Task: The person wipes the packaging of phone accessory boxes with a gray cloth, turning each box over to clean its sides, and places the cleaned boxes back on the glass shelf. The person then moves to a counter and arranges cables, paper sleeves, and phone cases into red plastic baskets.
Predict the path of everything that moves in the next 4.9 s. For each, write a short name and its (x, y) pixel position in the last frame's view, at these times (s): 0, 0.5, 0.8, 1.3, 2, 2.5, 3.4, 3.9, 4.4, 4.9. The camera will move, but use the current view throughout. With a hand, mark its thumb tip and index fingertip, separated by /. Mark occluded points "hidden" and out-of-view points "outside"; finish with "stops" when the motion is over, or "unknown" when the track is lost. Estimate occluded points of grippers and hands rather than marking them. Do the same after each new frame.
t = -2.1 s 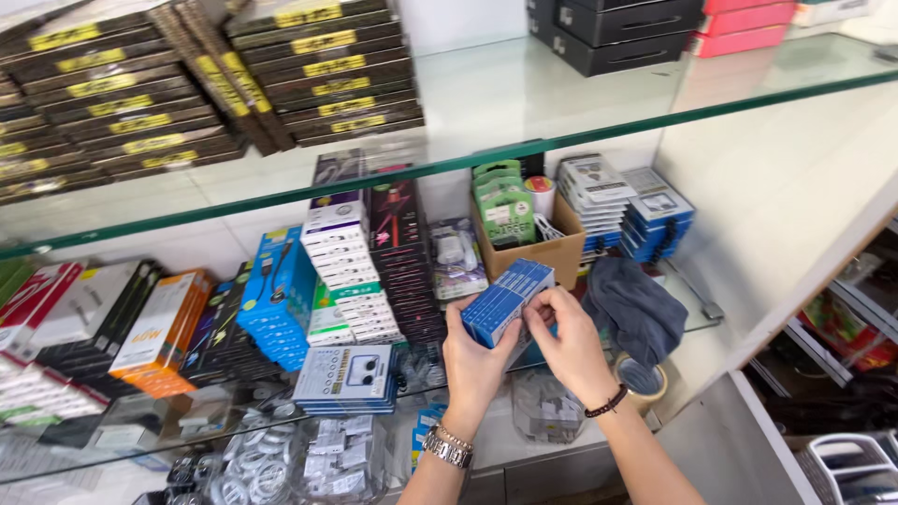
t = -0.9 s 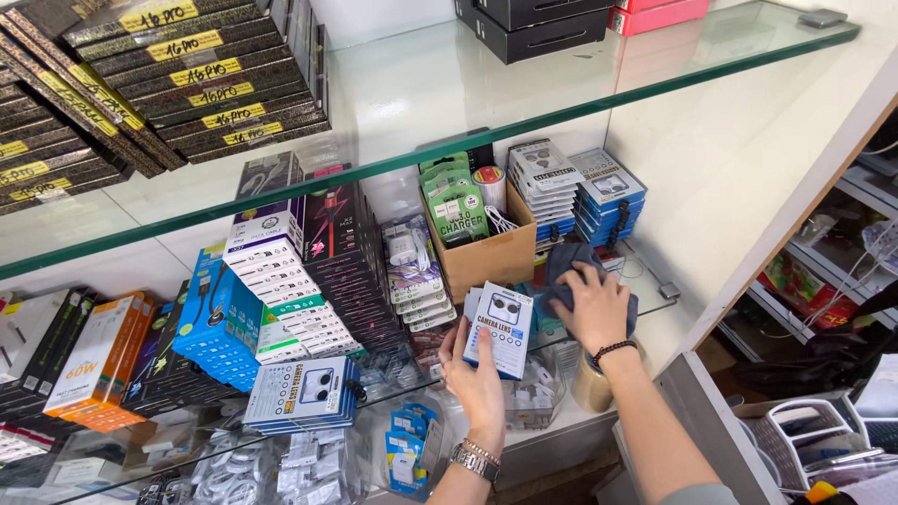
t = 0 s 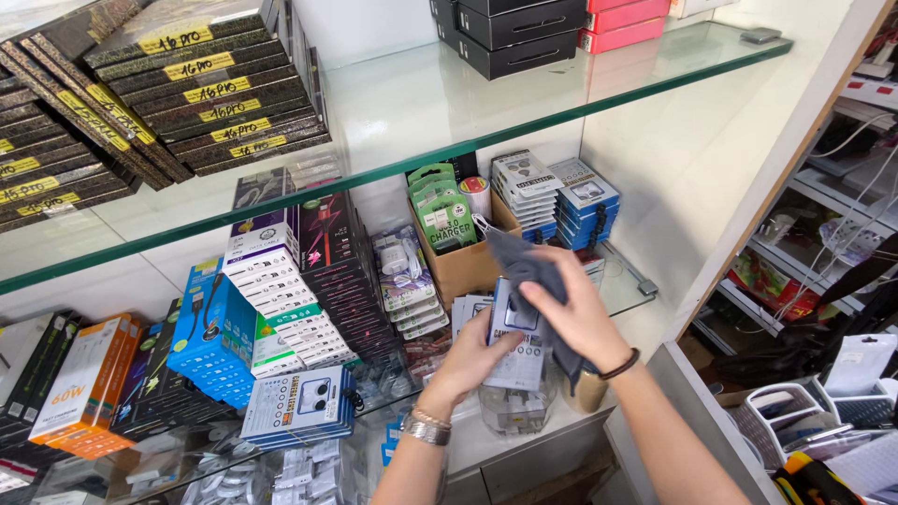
gray cloth: (537, 288) (553, 282) (558, 323) (607, 329) (605, 279) (536, 284) (551, 332) (581, 291) (502, 324) (544, 297)
blue and white camera lens box: (516, 337) (517, 314) (510, 290) (522, 277) (556, 301) hidden hidden hidden hidden hidden
blue and white camera lens box: (473, 320) (473, 320) (473, 320) (473, 320) (478, 331) (517, 322) (511, 289) (555, 296) stops
blue and white camera lens box: hidden hidden hidden hidden hidden (464, 337) (464, 337) (479, 331) (487, 310) (506, 305)
left hand: (522, 338)/(522, 317) (525, 325)/(525, 294) (507, 292)/(505, 272) (513, 270)/(512, 256) (488, 328)/(455, 315) (490, 290)/(500, 285) (480, 273)/(492, 259) (505, 338)/(442, 304) (478, 305)/(478, 289) (514, 313)/(501, 301)
right hand: (527, 285)/(539, 255) (540, 261)/(552, 244) (550, 272)/(550, 262) (599, 318)/(615, 293) (596, 276)/(626, 249) (533, 287)/(549, 255) (541, 325)/(554, 294) (574, 293)/(600, 273) (505, 331)/(517, 284) (535, 273)/(542, 250)

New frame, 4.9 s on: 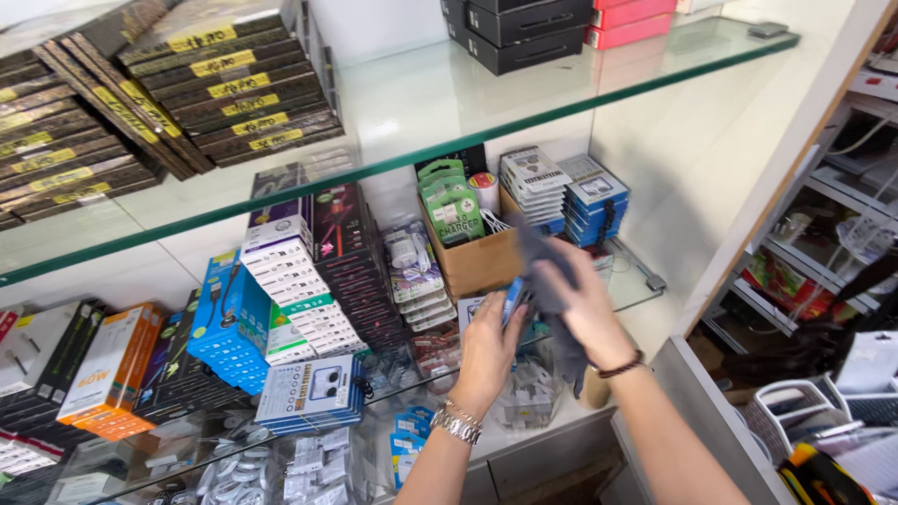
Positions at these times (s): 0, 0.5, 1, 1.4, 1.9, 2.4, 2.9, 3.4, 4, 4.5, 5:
gray cloth: (551, 292) (530, 317) (598, 342) (598, 299) (582, 306) (500, 328) (539, 301) (530, 358) (635, 336) (613, 327) (539, 335)
blue and white camera lens box: (514, 299) (495, 290) (495, 282) (558, 295) (552, 295) (552, 295) (552, 295) (552, 295) hidden hidden hidden
blue and white camera lens box: (473, 323) (473, 323) (473, 323) (473, 323) (490, 329) (495, 303) (515, 319) (496, 290) (561, 292) stops
blue and white camera lens box: hidden hidden hidden hidden hidden hidden (477, 333) (477, 333) (477, 333) (485, 336) (495, 338)
left hand: (522, 308)/(510, 296) (477, 279)/(479, 263) (482, 268)/(486, 263) (547, 268)/(516, 253) (510, 342)/(447, 314) (467, 302)/(496, 291) (511, 329)/(515, 294) (478, 281)/(474, 264) (545, 278)/(525, 272) (500, 340)/(455, 324) (510, 348)/(460, 317)
right hand: (543, 270)/(551, 247) (526, 305)/(529, 287) (586, 318)/(580, 303) (599, 270)/(601, 258) (591, 275)/(581, 266) (500, 333)/(511, 292) (538, 268)/(542, 248) (520, 305)/(512, 291) (650, 292)/(636, 287) (625, 283)/(609, 279) (545, 299)/(537, 289)

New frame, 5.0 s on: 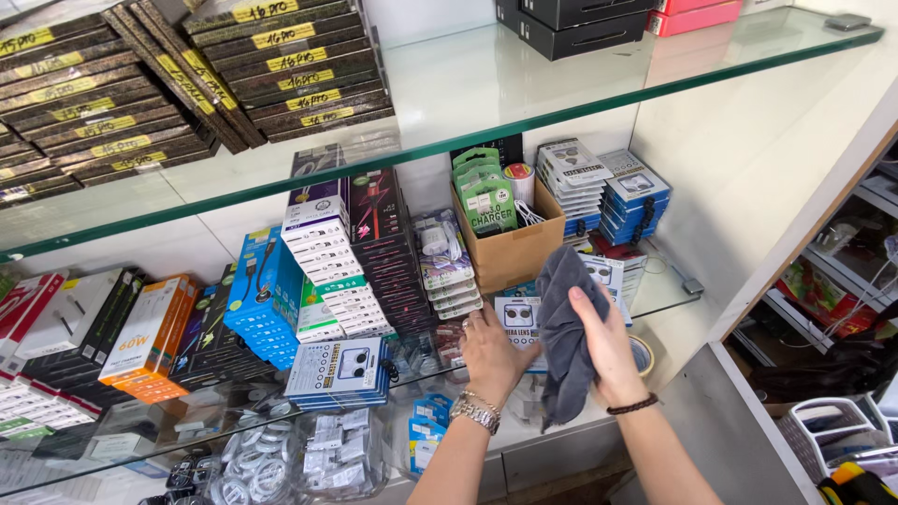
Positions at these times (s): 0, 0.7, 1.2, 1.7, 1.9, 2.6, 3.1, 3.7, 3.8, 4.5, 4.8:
gray cloth: (567, 330) (565, 302) (545, 300) (567, 297) (598, 326) (719, 403) (720, 381) stops
blue and white camera lens box: (519, 330) (523, 337) (510, 315) (519, 283) (492, 280) (622, 376) (589, 291) (523, 285) (506, 287) (495, 310) (497, 310)
left hand: (531, 342)/(483, 307) (516, 328)/(509, 325) (503, 311)/(500, 300) (509, 285)/(514, 270) (477, 279)/(486, 267) (610, 359)/(613, 357) (574, 273)/(560, 281) (522, 319)/(482, 271) (505, 322)/(462, 274) (495, 336)/(461, 290) (495, 337)/(475, 302)
right hand: (574, 294)/(566, 283) (564, 259)/(568, 239) (548, 266)/(551, 250) (543, 311)/(558, 289) (576, 321)/(575, 308) (690, 355)/(694, 328) (598, 272)/(621, 285) (539, 316)/(549, 263) (520, 313)/(530, 260) (568, 277)/(542, 267) (639, 263)/(654, 258)

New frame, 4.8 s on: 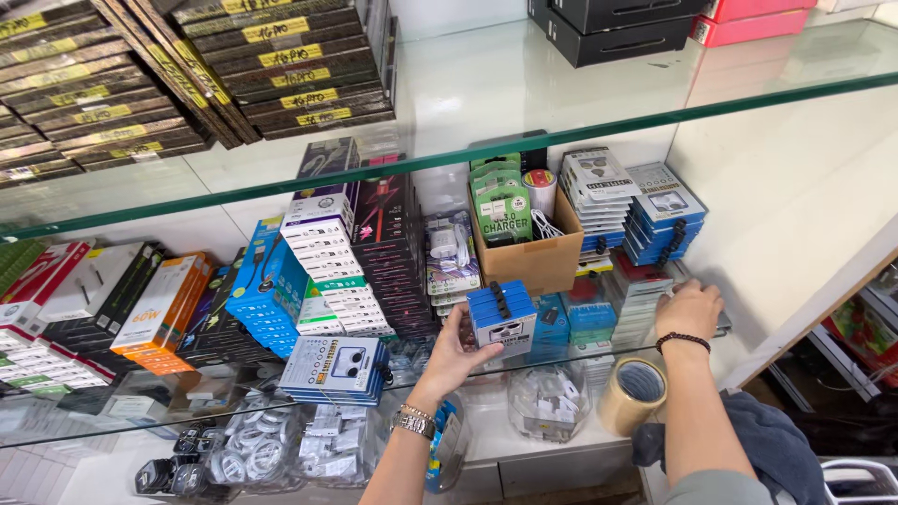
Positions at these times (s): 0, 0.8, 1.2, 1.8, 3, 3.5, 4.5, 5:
blue and white camera lens box: (502, 321) (537, 343) (486, 352) (506, 316) (635, 338) (691, 185) (668, 163) (668, 163)
thin rubber band: (676, 288) (580, 306) (541, 331) (489, 326) (629, 338) hidden hidden hidden
left hand: (501, 347)/(483, 308) (527, 352)/(537, 321) (474, 358)/(494, 332) (504, 349)/(487, 304) (621, 328)/(628, 271) (634, 257)/(624, 241) (625, 303)/(624, 276) (362, 324)/(362, 313)
right hand: (664, 285)/(682, 281) (577, 308)/(571, 308) (565, 306)/(548, 315) (504, 367)/(461, 321) (657, 347)/(641, 295) (710, 190)/(696, 198) (721, 220)/(690, 208) (468, 321)/(452, 324)

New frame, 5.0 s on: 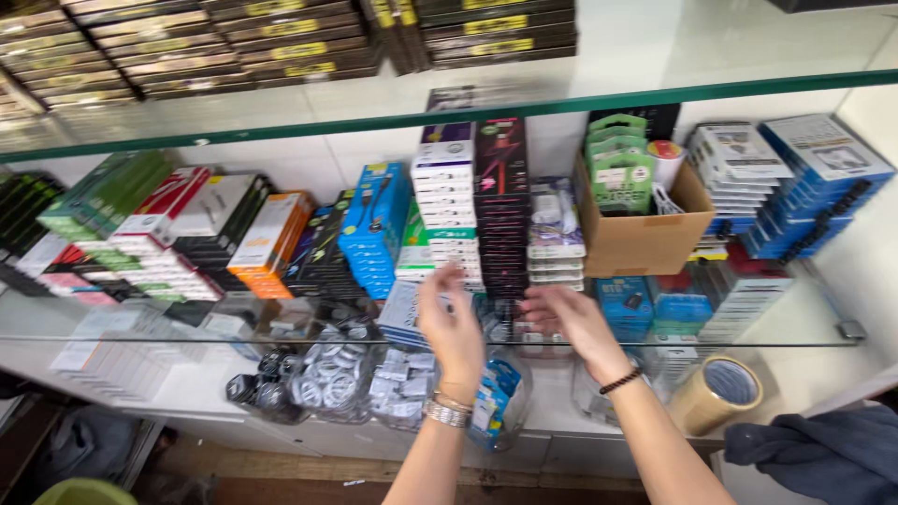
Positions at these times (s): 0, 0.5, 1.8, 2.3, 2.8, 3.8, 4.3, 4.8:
gray cloth: (828, 452) (828, 452) (828, 452) (828, 452) (828, 452) (754, 277) (669, 349) (768, 365)
blue and white camera lens box: (408, 309) (478, 318) (504, 351) (566, 337) (602, 304) (645, 318) (645, 263) (667, 287)
left hand: (454, 279)/(453, 269) (446, 327)/(431, 310) (496, 343)/(496, 328) (558, 325)/(551, 303) (593, 294)/(573, 280) (618, 293)/(627, 287) (614, 246)/(623, 254) (632, 259)/(639, 263)
right hand: (550, 293)/(530, 295) (519, 302)/(525, 278) (637, 265)/(633, 267) (627, 278)/(622, 287) (734, 355)/(780, 320) (706, 265)/(744, 250) (658, 324)/(687, 295) (772, 355)/(824, 345)

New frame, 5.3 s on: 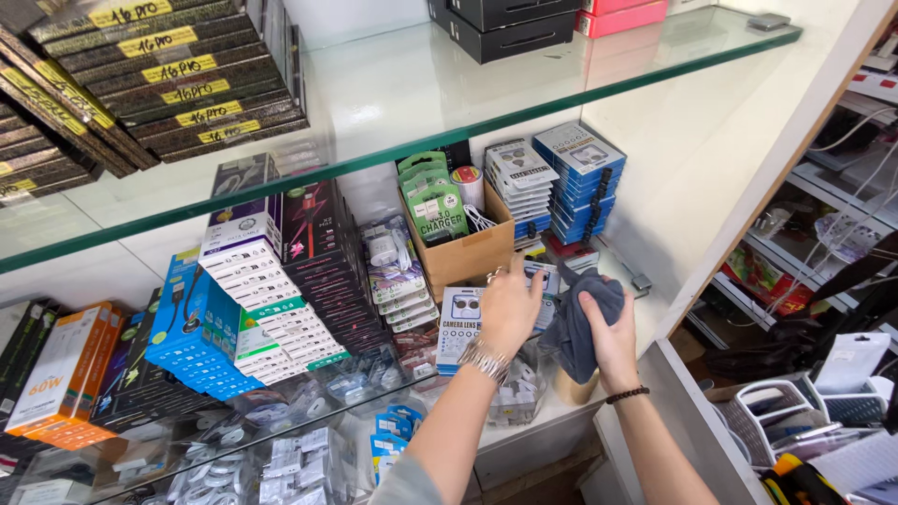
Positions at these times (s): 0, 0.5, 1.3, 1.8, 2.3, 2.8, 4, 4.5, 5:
gray cloth: (584, 323) (573, 321) (511, 285) (564, 337) (606, 361) (602, 319) (559, 295) (546, 319) (583, 353)
blue and white camera lens box: (463, 325) (464, 323) (484, 316) (496, 280) (532, 295) (532, 275) stops
blue and white camera lens box: hidden hidden (444, 335) (444, 335) (444, 335) (459, 327) (483, 316) (485, 293) (547, 297)
left hand: (537, 272)/(516, 255) (475, 324)/(439, 307) (490, 319)/(488, 294) (470, 267)/(480, 270) (516, 267)/(508, 267) (536, 316)/(539, 314) (491, 317)/(489, 308) (474, 285)/(492, 284) (525, 280)/(510, 261)
right hand: (585, 295)/(601, 280) (594, 299)/(602, 278) (511, 263)/(522, 236) (561, 315)/(578, 281) (623, 329)/(627, 314) (644, 295)/(626, 282) (554, 265)/(568, 239) (538, 297)/(561, 272) (577, 327)/(599, 303)

